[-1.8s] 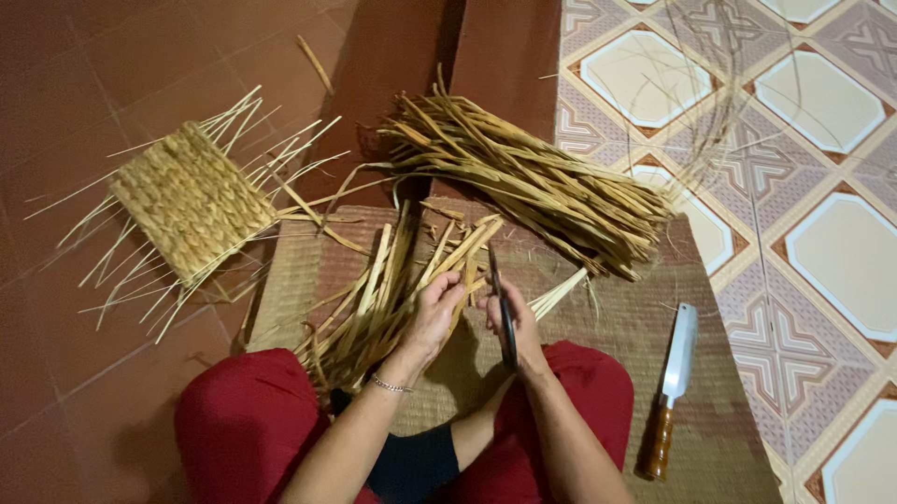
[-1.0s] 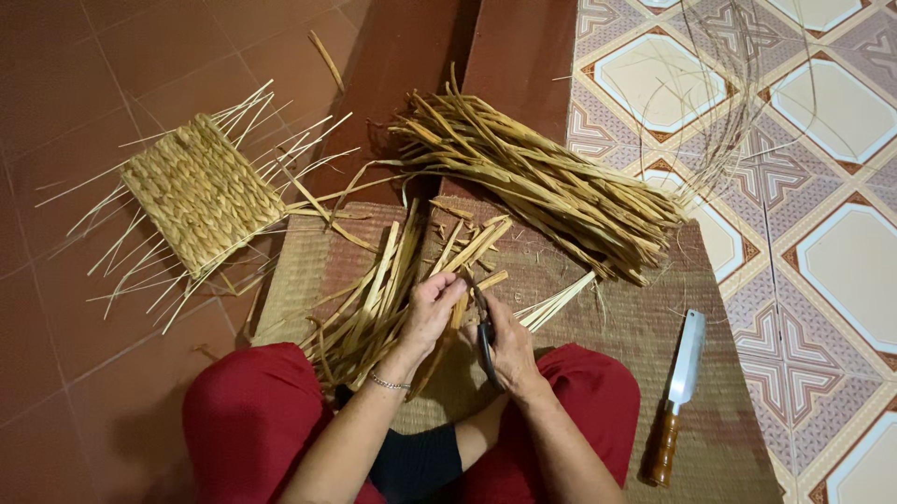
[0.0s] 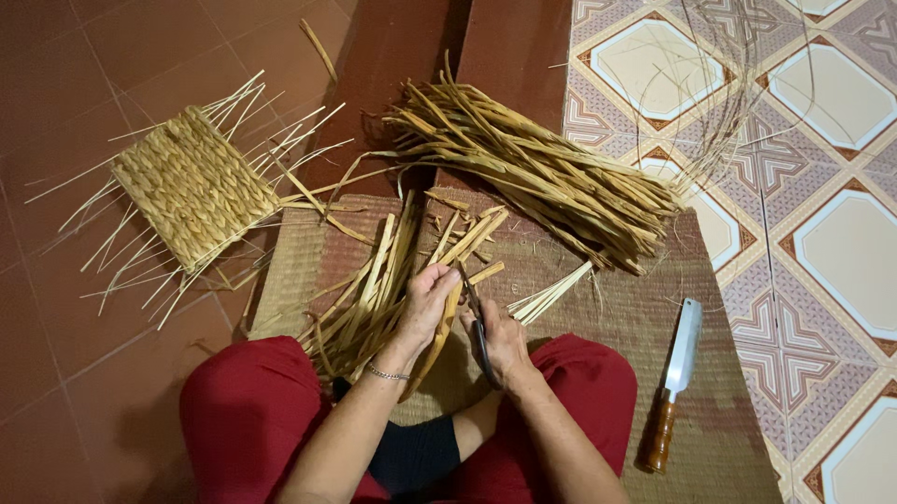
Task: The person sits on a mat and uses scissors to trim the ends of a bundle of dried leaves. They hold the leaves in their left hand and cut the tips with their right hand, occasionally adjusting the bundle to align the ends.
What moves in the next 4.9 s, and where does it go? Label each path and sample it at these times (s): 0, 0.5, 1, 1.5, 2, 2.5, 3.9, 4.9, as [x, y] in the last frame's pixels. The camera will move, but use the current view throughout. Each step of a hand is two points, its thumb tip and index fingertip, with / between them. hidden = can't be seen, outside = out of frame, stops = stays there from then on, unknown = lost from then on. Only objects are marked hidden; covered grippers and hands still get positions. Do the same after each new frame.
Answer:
black-handled scissors: [478, 322] [474, 323] [480, 324] [576, 298] [535, 301] [506, 316] [528, 307] [508, 306]
small bundle of dried leaves: [437, 325] [434, 327] [436, 330] [428, 308] [440, 295] [444, 315] [425, 283] [447, 296]
left hand: [457, 274]/[458, 281] [450, 273]/[457, 274] [462, 282]/[463, 289] [466, 281]/[457, 264] [485, 270]/[480, 262] [484, 270]/[481, 273] [458, 247]/[453, 239] [487, 270]/[478, 278]
right hand: [465, 318]/[476, 302] [463, 320]/[479, 297] [465, 315]/[482, 309] [612, 275]/[565, 270] [528, 282]/[518, 282] [493, 303]/[495, 291] [534, 282]/[512, 291] [495, 294]/[502, 297]

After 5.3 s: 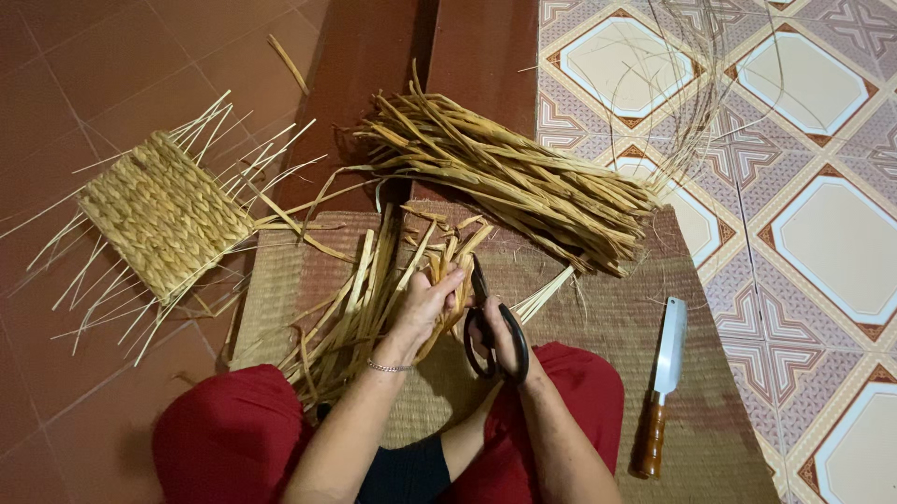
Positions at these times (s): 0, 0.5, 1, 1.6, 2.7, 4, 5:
black-handled scissors: [491, 321] [484, 324] [484, 325] [486, 324] [530, 304] [523, 294] [478, 327]
small bundle of dried leaves: [432, 315] [432, 309] [432, 312] [433, 314] [435, 283] [448, 328] [429, 322]
left hand: [461, 273]/[460, 275] [464, 275]/[453, 282] [460, 276]/[457, 282] [462, 281]/[450, 292] [469, 245]/[463, 241] [482, 294]/[475, 298] [454, 275]/[448, 284]
right hand: [492, 300]/[467, 310] [472, 313]/[480, 291] [473, 313]/[475, 307] [475, 312]/[471, 308] [550, 278]/[514, 285] [499, 294]/[509, 269] [465, 320]/[476, 289]

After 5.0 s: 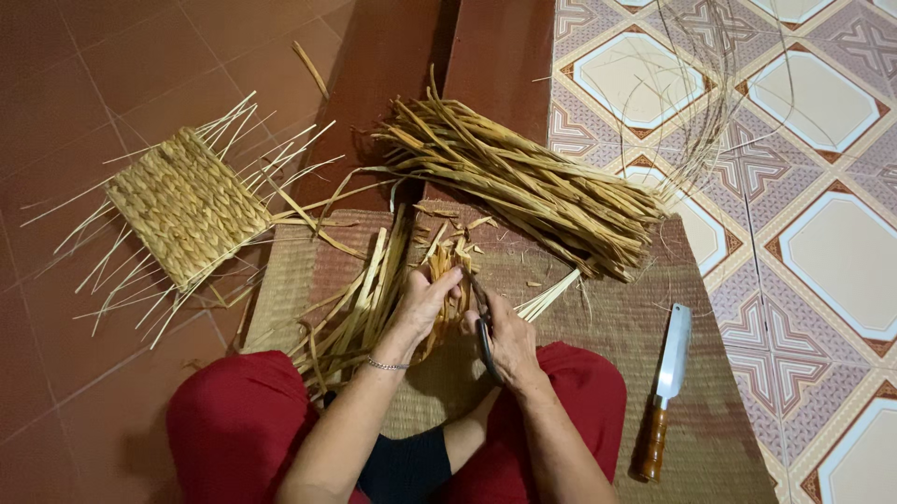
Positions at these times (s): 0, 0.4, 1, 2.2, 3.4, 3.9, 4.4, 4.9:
black-handled scissors: [482, 322] [481, 327] [486, 327] [488, 308] [491, 318] [488, 321] [490, 320] [508, 313]
small bundle of dried leaves: [435, 316] [434, 313] [438, 319] [412, 305] [437, 319] [436, 320] [437, 324] [402, 301]
left hand: [460, 272]/[455, 280] [460, 272]/[455, 277] [465, 280]/[459, 287] [440, 252]/[432, 251] [465, 276]/[443, 273] [462, 275]/[449, 280] [465, 279]/[455, 278] [424, 241]/[415, 248]
right hand: [470, 315]/[482, 285] [470, 315]/[480, 294] [476, 315]/[479, 305] [484, 310]/[495, 301] [479, 308]/[475, 299] [477, 310]/[478, 306] [478, 307]/[477, 306] [507, 291]/[489, 300]

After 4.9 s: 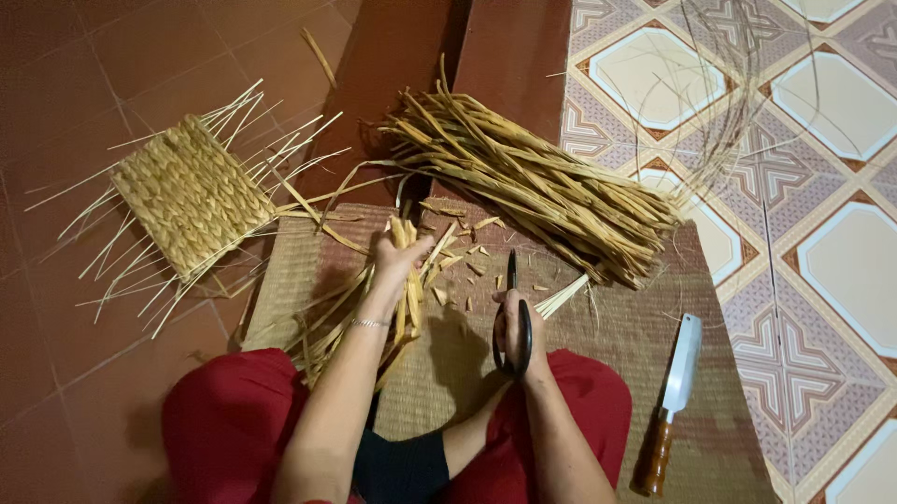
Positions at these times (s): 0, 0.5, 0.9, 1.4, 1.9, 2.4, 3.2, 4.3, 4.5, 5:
black-handled scissors: [513, 316] [507, 319] [499, 318] [496, 320] [495, 322] [497, 326] [502, 325] [512, 302] [516, 306] [430, 345]
small bundle of dried leaves: [405, 300] [411, 293] [439, 320] [438, 325] [437, 324] [440, 329] [346, 290] [412, 338] [401, 340] [360, 351]
left hand: [430, 239]/[420, 245] [447, 247]/[443, 247] [476, 277]/[430, 270] [472, 280]/[456, 277] [473, 278]/[442, 265] [474, 287]/[465, 291] [374, 235]/[372, 236] [469, 295]/[468, 302] [460, 310]/[464, 292] [394, 288]/[388, 311]
right hand: [513, 294]/[494, 302] [504, 298]/[489, 306] [490, 303]/[480, 305] [484, 308]/[479, 308] [483, 310]/[480, 306] [487, 308]/[478, 310] [492, 309]/[482, 312] [482, 300]/[505, 266] [474, 301]/[503, 267] [418, 332]/[411, 301]

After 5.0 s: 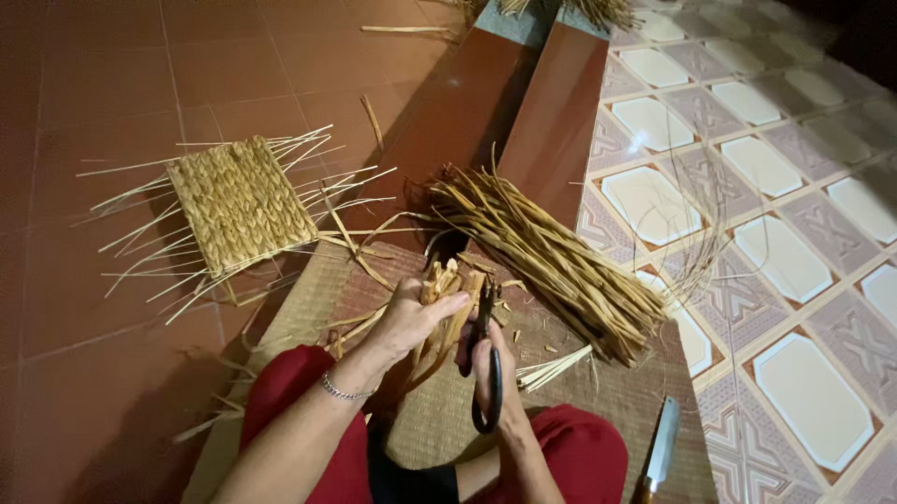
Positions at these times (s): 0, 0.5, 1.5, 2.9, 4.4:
black-handled scissors: [484, 350] [485, 364] [491, 372] [495, 376] [496, 378]
small bundle of dried leaves: [425, 347] [428, 349] [435, 358] [434, 359] [436, 369]
left hand: [466, 299]/[453, 318] [468, 299]/[471, 300] [478, 310]/[478, 314] [477, 307]/[475, 309] [482, 326]/[470, 334]
right hand: [480, 336]/[469, 315] [475, 349]/[479, 325] [486, 355]/[476, 344] [491, 358]/[474, 348] [489, 358]/[481, 347]

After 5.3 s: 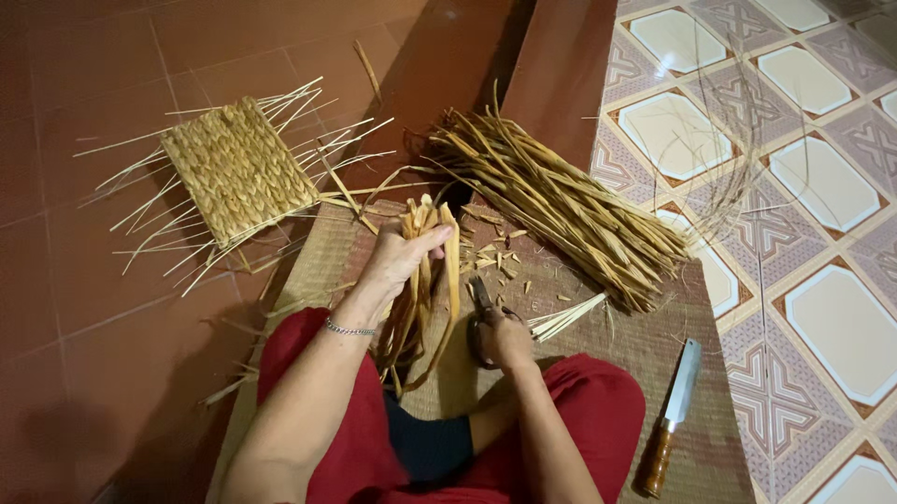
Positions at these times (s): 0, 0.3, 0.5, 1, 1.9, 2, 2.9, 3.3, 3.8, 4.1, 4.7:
small bundle of dried leaves: [416, 298] [421, 299] [421, 299] [430, 317] [432, 304] [431, 304] [472, 278] [508, 292] [514, 182] [556, 205] [556, 205]
left hand: [450, 230]/[449, 229] [464, 237]/[462, 235] [465, 237]/[464, 236] [484, 267]/[483, 270] [461, 234]/[468, 250] [464, 243]/[471, 248] [480, 326]/[474, 275] [459, 324]/[454, 315] [501, 144]/[512, 150] [495, 198]/[501, 168] [377, 272]/[363, 264]
right hand: [482, 324]/[493, 305] [471, 297]/[465, 285] [475, 292]/[463, 292] [482, 293]/[471, 299] [468, 308]/[458, 313] [470, 307]/[460, 310] [515, 247]/[510, 253] [644, 268]/[637, 270] [664, 251]/[648, 264] [648, 253]/[633, 254] [638, 245]/[627, 261]

